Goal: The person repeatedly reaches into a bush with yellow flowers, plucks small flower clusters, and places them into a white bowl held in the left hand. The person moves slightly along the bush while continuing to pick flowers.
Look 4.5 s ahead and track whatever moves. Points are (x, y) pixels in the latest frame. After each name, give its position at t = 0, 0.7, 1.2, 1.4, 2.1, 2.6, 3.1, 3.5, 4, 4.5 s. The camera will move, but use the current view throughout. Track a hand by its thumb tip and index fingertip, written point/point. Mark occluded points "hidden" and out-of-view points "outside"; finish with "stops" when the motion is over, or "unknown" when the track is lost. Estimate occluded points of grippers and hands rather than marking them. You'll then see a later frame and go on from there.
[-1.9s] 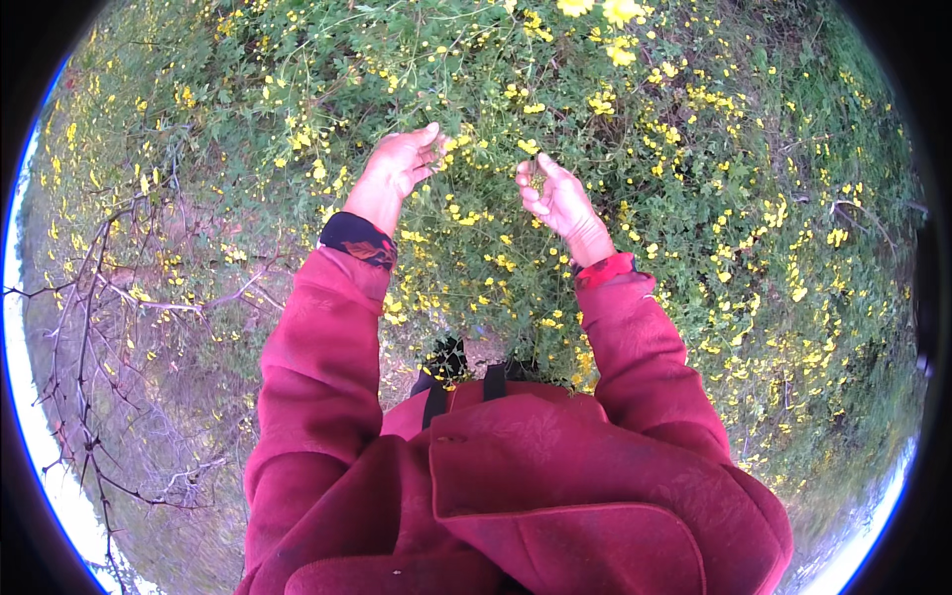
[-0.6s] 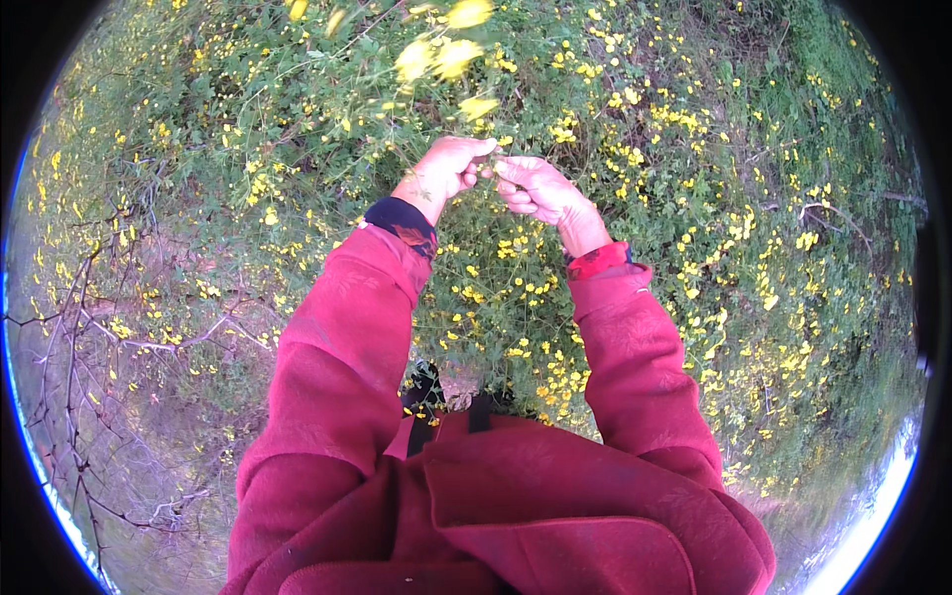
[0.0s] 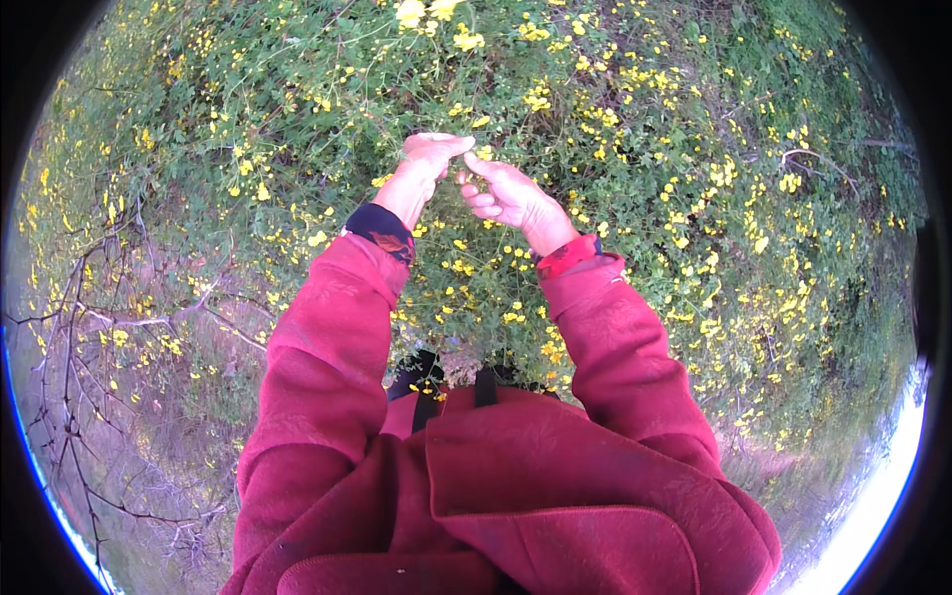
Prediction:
handful of yellow flower buds: hidden hidden hidden hidden hidden (528, 216) (492, 204) (472, 217) (490, 217) (505, 217)
left hand: (470, 141)/(466, 143) (462, 143)/(457, 154) (455, 150)/(456, 154) (448, 140)/(447, 152) (466, 132)/(472, 150) (444, 136)/(446, 145) (435, 133)/(436, 143) (447, 167)/(441, 179) (476, 190)/(469, 199) (448, 171)/(444, 177)
right hand: (473, 146)/(461, 178) (499, 191)/(482, 208) (463, 160)/(443, 185) (458, 154)/(442, 183) (485, 176)/(467, 201) (538, 186)/(516, 198) (505, 171)/(478, 187) (468, 190)/(459, 206) (460, 205)/(448, 223) (514, 193)/(490, 201)

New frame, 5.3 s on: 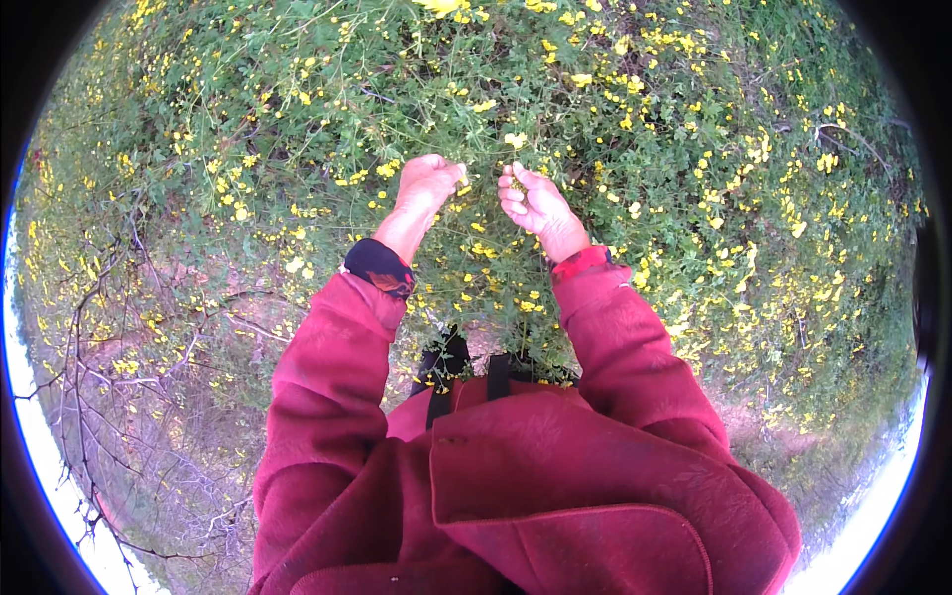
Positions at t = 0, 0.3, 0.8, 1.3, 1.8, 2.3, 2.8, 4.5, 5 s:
handful of yellow flower buds: (519, 190) (528, 192) (544, 194) (561, 197) (535, 220) (526, 245) (552, 175) (532, 261) (491, 326)
left hand: (462, 168)/(458, 177) (526, 160)/(519, 172) (534, 156)/(533, 170) (518, 154)/(520, 165) (534, 158)/(532, 172) (523, 165)/(529, 177) (521, 170)/(524, 179) (471, 221)/(478, 226) (467, 355)/(469, 363)
right hand: (516, 164)/(507, 171) (523, 167)/(516, 171) (515, 183)/(513, 186) (576, 152)/(542, 177) (534, 190)/(523, 207) (519, 215)/(512, 236) (551, 128)/(527, 166) (549, 207)/(511, 256) (477, 294)/(470, 314)

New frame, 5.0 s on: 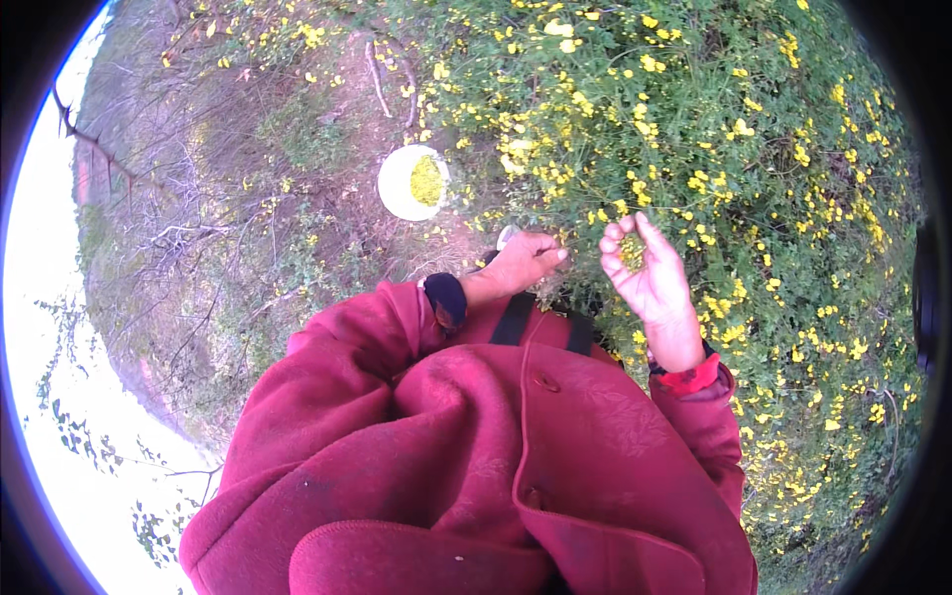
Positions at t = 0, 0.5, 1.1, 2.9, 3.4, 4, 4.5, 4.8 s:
handful of yellow flower buds: (631, 250) (403, 188) hidden hidden hidden hidden hidden hidden
handful of yellow flower buds: hidden hidden hidden (842, 49) (810, 39) (795, 63) (785, 72) (795, 112)
left hand: (562, 255)/(554, 263) (410, 249)/(414, 249) (545, 218)/(534, 239) (729, 19)/(746, 32) outside outside (783, 11)/(775, 13) (757, 11)/(747, 7)
right hand: (643, 214)/(625, 224) (409, 163)/(428, 162) (700, 182)/(676, 194) unknown

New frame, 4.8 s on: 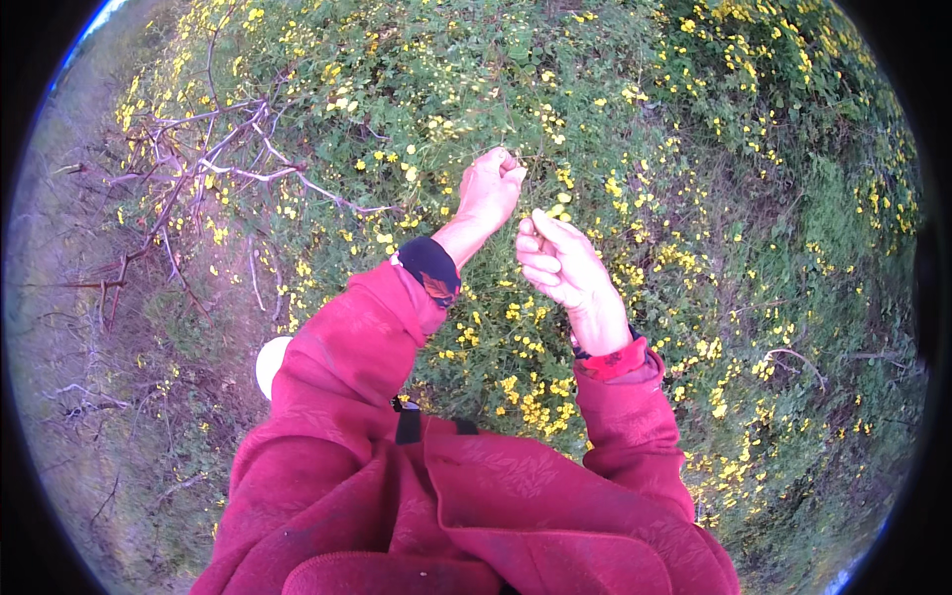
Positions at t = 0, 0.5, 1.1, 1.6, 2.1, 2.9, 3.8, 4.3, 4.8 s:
handful of yellow flower buds: (540, 238) (533, 184) (537, 197) (533, 204) (538, 219) (542, 232) (521, 249) (533, 238) (528, 174)
left hand: (520, 172)/(513, 172) (502, 184)/(504, 177) (518, 134)/(517, 153) (527, 151)/(528, 163) (512, 149)/(509, 159) (512, 149)/(507, 157) (503, 144)/(503, 152) (519, 161)/(516, 169) (511, 172)/(520, 175)
right hand: (546, 206)/(534, 225) (536, 137)/(519, 181) (537, 170)/(526, 190) (531, 175)/(522, 197) (541, 183)/(528, 215) (546, 194)/(531, 227) (530, 215)/(511, 233) (538, 203)/(522, 227) (534, 146)/(507, 153)

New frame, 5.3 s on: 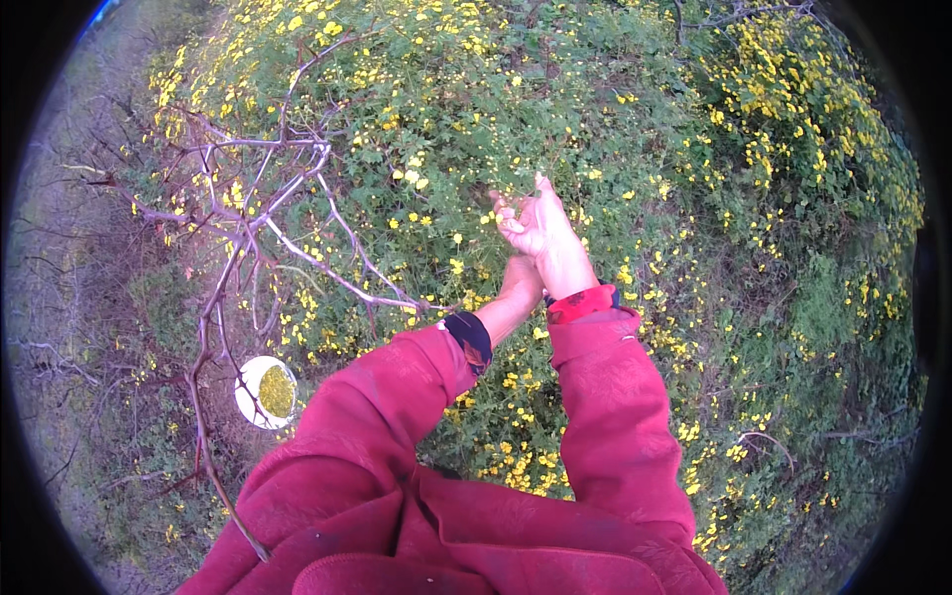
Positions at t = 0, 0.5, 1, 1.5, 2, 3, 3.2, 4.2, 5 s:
handful of yellow flower buds: (519, 213) (488, 187) (526, 219) (530, 229) (529, 241) (533, 273) (535, 276) (537, 215) (551, 190)
left hand: (541, 255)/(548, 260) (530, 275)/(535, 281) (532, 263)/(526, 266) (528, 258)/(523, 257) (505, 217)/(518, 232) (535, 230)/(540, 244) (532, 232)/(538, 245) (513, 244)/(521, 248) (511, 253)/(510, 260)
right hand: (548, 171)/(498, 197) (497, 187)/(480, 172) (531, 201)/(522, 204) (534, 210)/(526, 211) (531, 220)/(519, 224) (534, 249)/(524, 261) (535, 253)/(526, 266) (545, 189)/(531, 197) (585, 81)/(512, 82)

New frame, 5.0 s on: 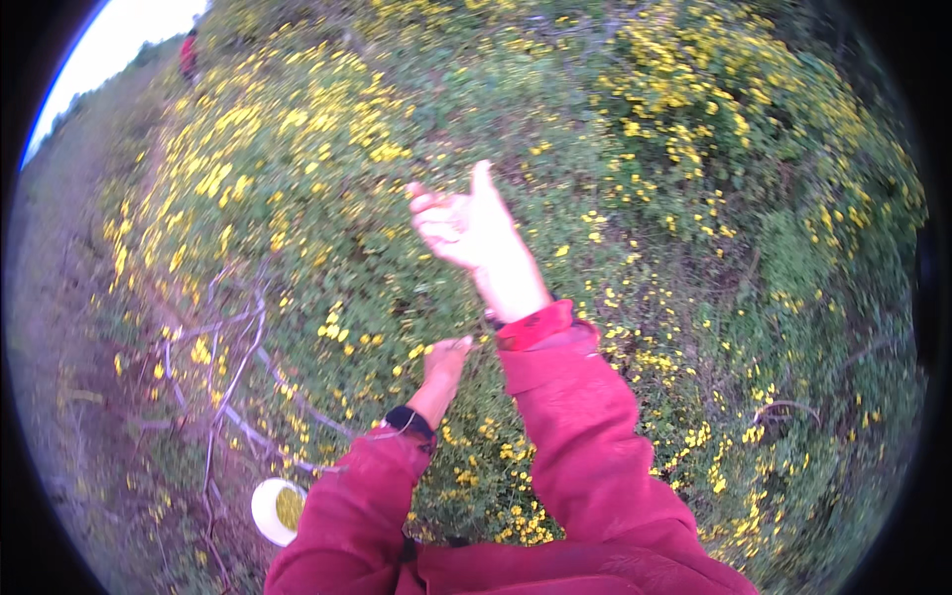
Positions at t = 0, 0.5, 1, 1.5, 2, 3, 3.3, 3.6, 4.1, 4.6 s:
handful of yellow flower buds: (479, 277) (482, 260) (496, 303) (490, 333) (538, 348) (482, 395) (489, 404) (508, 429) (579, 376) (560, 264)
left hand: (468, 338)/(470, 345) (456, 314)/(459, 322) (448, 276)/(443, 281) (480, 291)/(494, 306) (453, 293)/(463, 308) (469, 327)/(478, 342) (476, 337)/(482, 354) (459, 337)/(467, 350) (413, 348)/(423, 360) (395, 364)/(402, 376)
right hand: (481, 163)/(412, 191) (479, 227)/(473, 241) (492, 278)/(487, 297) (486, 308)/(481, 329) (553, 319)/(521, 335) (483, 364)/(472, 389) (494, 374)/(481, 395) (507, 402)/(498, 419) (580, 349)/(569, 360) (566, 234)/(546, 234)

